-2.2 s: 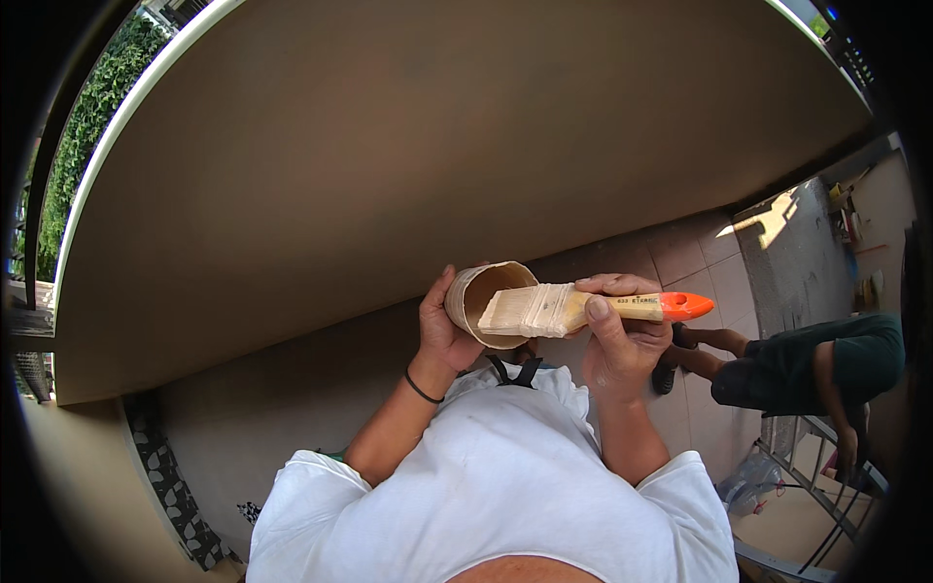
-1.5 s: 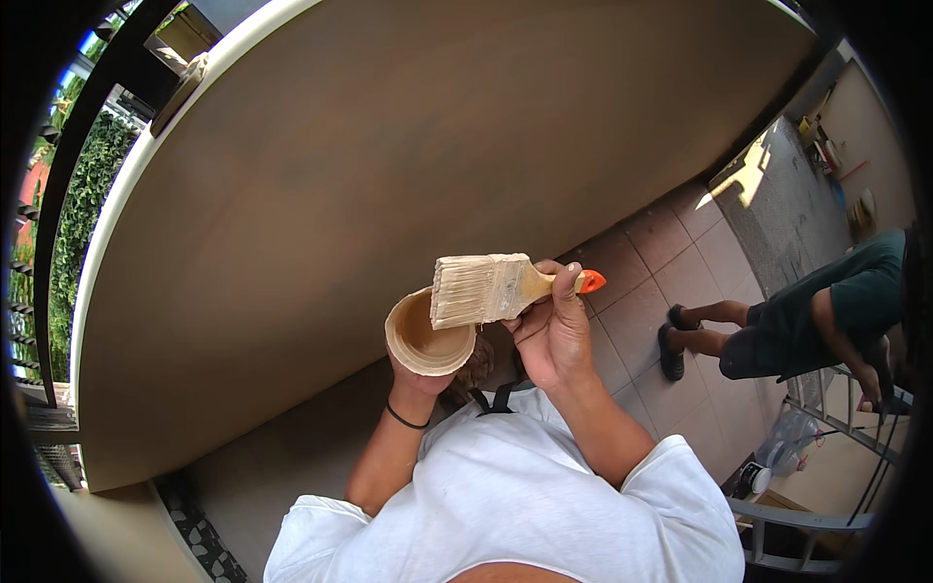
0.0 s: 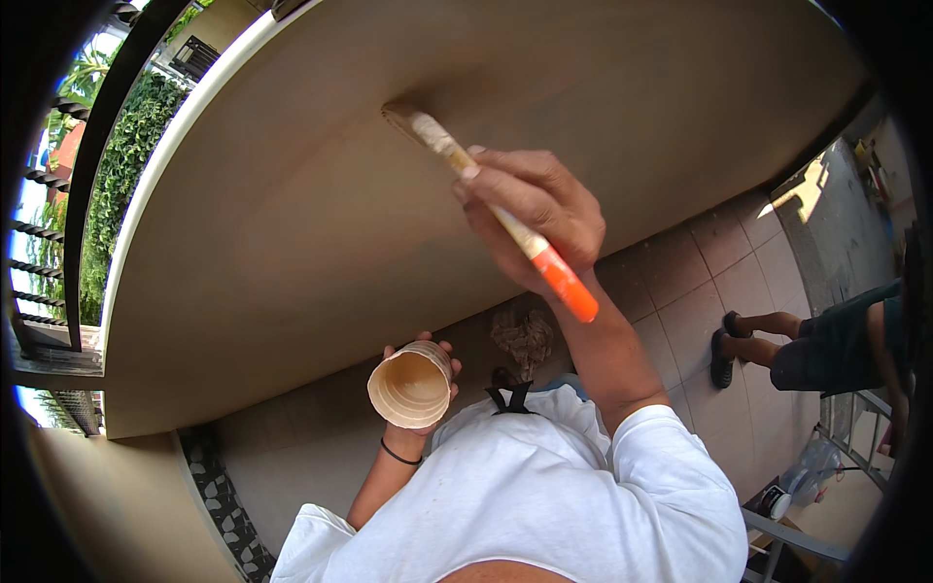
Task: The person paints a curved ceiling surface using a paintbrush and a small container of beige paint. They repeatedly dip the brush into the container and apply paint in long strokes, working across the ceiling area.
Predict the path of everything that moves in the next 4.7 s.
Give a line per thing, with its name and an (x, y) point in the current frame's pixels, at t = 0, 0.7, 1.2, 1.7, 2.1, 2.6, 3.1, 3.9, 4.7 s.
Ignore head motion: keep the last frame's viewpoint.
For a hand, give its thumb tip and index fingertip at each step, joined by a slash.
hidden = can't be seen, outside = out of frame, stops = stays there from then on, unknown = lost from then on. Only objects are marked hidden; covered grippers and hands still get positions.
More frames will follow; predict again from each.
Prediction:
paintbrush with orange-tipped handle: (481, 189) (472, 198) (818, 98) (641, 134) (824, 105) (739, 90) (739, 73) (671, 107) (744, 83)
small beige paint cup: (411, 386) (435, 376) (478, 362) (503, 344) (507, 343) (513, 332) (513, 345) (492, 380) (418, 409)
left hand: (386, 350)/(426, 334) (407, 339)/(451, 321) (454, 320)/(500, 304) (479, 303)/(527, 287) (484, 299)/(531, 283) (491, 287)/(539, 273) (490, 303)/(537, 289) (467, 340)/(508, 324) (395, 370)/(429, 359)
right hand: (469, 186)/(480, 170) (463, 187)/(467, 170) (799, 73)/(805, 75) (632, 134)/(652, 125) (812, 83)/(818, 87) (722, 88)/(740, 80) (724, 63)/(741, 55) (644, 85)/(665, 75) (703, 46)/(718, 48)

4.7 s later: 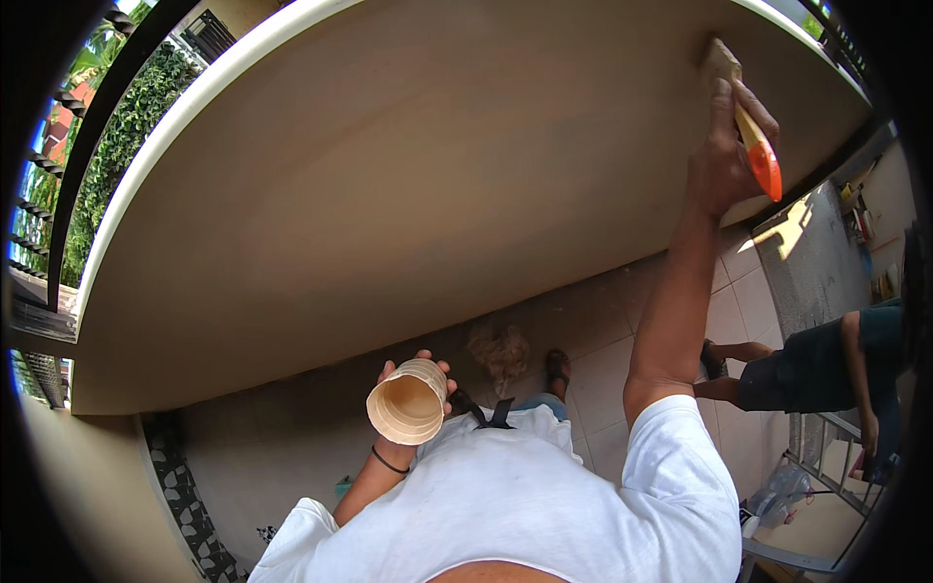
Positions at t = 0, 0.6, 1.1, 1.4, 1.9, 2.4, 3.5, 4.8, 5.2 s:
paintbrush with orange-tipped handle: (744, 117) (456, 184) (406, 208) (344, 247) (288, 269) (503, 189) (366, 174) (238, 274) (549, 136)
small beige paint cup: (407, 404) (363, 415) (372, 417) (369, 420) (350, 436) (339, 444) stops
left hand: (386, 363)/(423, 354) (342, 375)/(374, 369) (346, 376)/(379, 371) (342, 378)/(375, 373) (322, 399)/(349, 392) (312, 410)/(335, 402) (311, 406)/(334, 398) (319, 400)/(345, 393) unknown
right hand: (713, 83)/(725, 85) (431, 181)/(447, 170) (397, 188)/(384, 185) (347, 244)/(340, 241) (292, 257)/(270, 262) (457, 157)/(472, 156) (332, 135)/(308, 139) (251, 265)/(222, 268) (500, 113)/(528, 108)

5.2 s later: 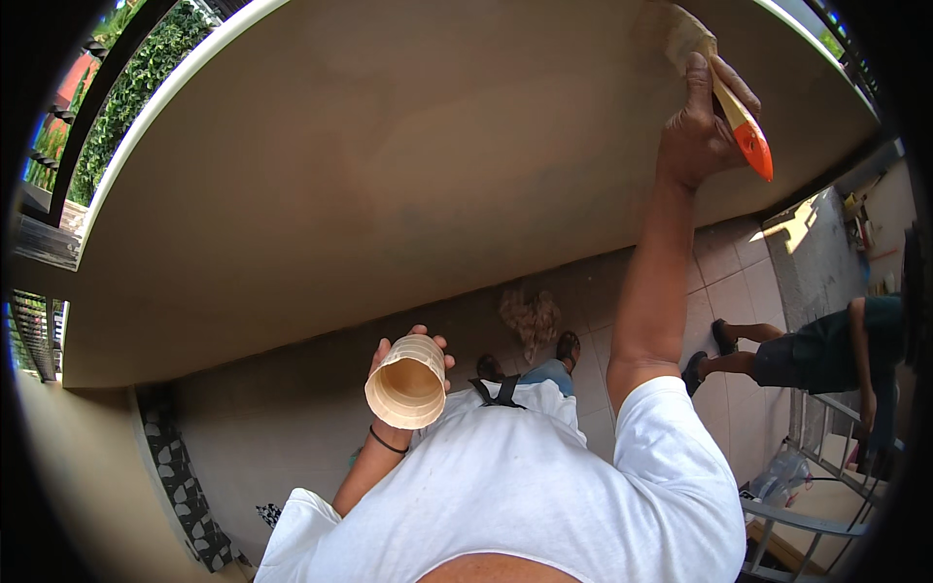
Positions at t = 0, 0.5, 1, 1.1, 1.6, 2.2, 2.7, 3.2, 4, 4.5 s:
paintbrush with orange-tipped handle: (714, 80) (385, 219) (414, 166) (427, 196) (459, 73) (446, 240) (436, 186) (631, 78) (591, 122) (655, 119)
right hand: (682, 55)/(700, 59) (391, 219)/(377, 214) (426, 177)/(411, 178) (438, 210)/(422, 207) (446, 83)/(433, 77) (455, 239)/(439, 234) (442, 201)/(432, 194) (572, 62)/(575, 56) (569, 117)/(570, 101) (638, 112)/(650, 114)

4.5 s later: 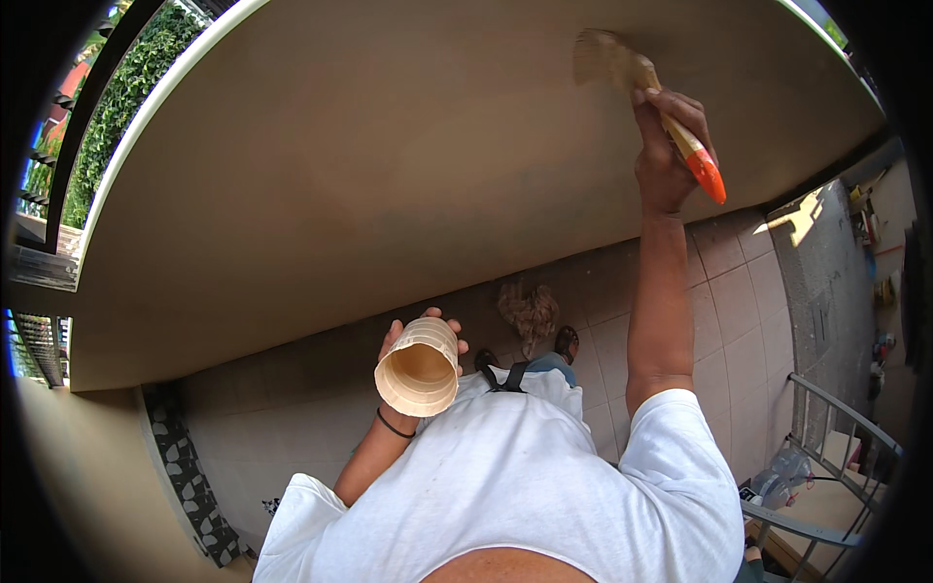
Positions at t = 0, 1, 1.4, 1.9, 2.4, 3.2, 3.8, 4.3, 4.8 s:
paintbrush with orange-tipped handle: (656, 102) (722, 120) (650, 208) (661, 293) (597, 286) (631, 297) (609, 294) (625, 314) (665, 313)
small beige paint cup: (418, 369) (421, 363) (458, 330) (560, 292) (562, 299) (555, 306) (561, 309) (562, 308) (564, 299)
left hand: (396, 321)/(436, 311) (400, 316)/(441, 308) (433, 285)/(479, 279) (520, 248)/(569, 255) (523, 252)/(561, 257) (515, 260)/(556, 264) (518, 262)/(556, 267) (527, 262)/(561, 270) (555, 257)/(590, 269)
right hand: (640, 95)/(651, 97) (678, 92)/(689, 92) (635, 214)/(651, 199) (646, 304)/(656, 278) (585, 293)/(590, 277) (618, 306)/(625, 285) (594, 300)/(600, 280) (604, 318)/(618, 302) (644, 319)/(663, 301)

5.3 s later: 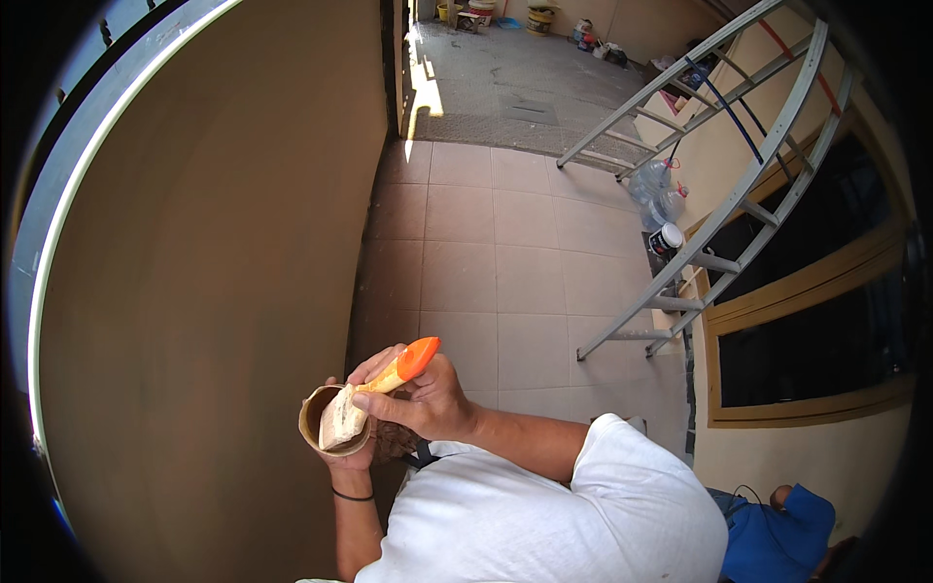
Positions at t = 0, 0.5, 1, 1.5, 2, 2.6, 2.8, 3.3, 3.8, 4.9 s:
paintbrush with orange-tipped handle: (370, 391) (365, 380) (280, 410) (222, 400) (201, 339) (229, 550) (190, 428) (223, 569) (168, 398) (211, 470)
small beige paint cup: (332, 420) (353, 424) (348, 524) outside outside outside outside outside outside (355, 562)
left hand: (305, 405)/(329, 382) (299, 415)/(326, 388) (301, 522)/(310, 495) (326, 578)/(327, 554) outside/(321, 555) outside/(332, 569) outside/(335, 576) outside/(341, 572) outside/(342, 571) (312, 555)/(313, 521)
right hand: (362, 401)/(365, 389) (381, 339)/(374, 353) (301, 374)/(287, 398) (230, 408)/(224, 381) (196, 349)/(198, 326) (240, 555)/(233, 558) (191, 439)/(186, 435) (239, 579)/(230, 582) (153, 398)/(151, 401) (221, 476)/(209, 480)

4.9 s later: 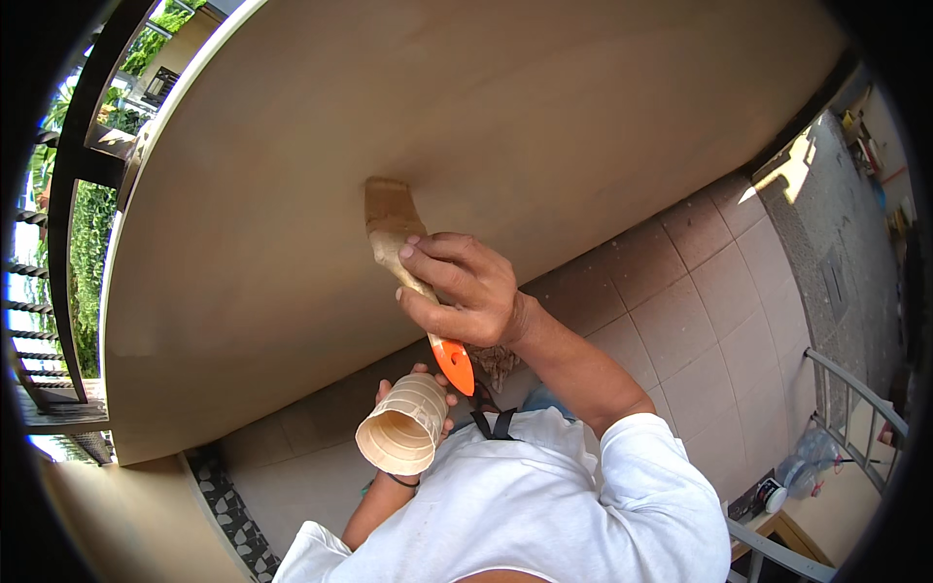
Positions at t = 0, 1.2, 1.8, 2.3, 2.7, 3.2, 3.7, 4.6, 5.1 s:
paintbrush with orange-tipped handle: (413, 280) (619, 82) (774, 50) (317, 288) (632, 61) (403, 218) (288, 342) (345, 270) (270, 311)
small beige paint cup: (402, 426) (422, 420) (419, 426) (434, 422) (429, 426) (386, 442) (368, 470) stops
left hand: (381, 383)/(419, 369) (395, 379)/(433, 361) (392, 385)/(429, 368) (405, 379)/(443, 361) (401, 387)/(433, 371) (356, 407)/(384, 392) (340, 438)/(366, 424) (339, 442)/(359, 430) (339, 441)/(358, 427)
right hand: (414, 290)/(402, 289) (572, 51)/(590, 42) (755, 26)/(770, 34) (328, 308)/(313, 296) (575, 29)/(600, 24) (392, 225)/(401, 226) (296, 352)/(278, 352) (335, 257)/(319, 266) (272, 308)/(256, 324)

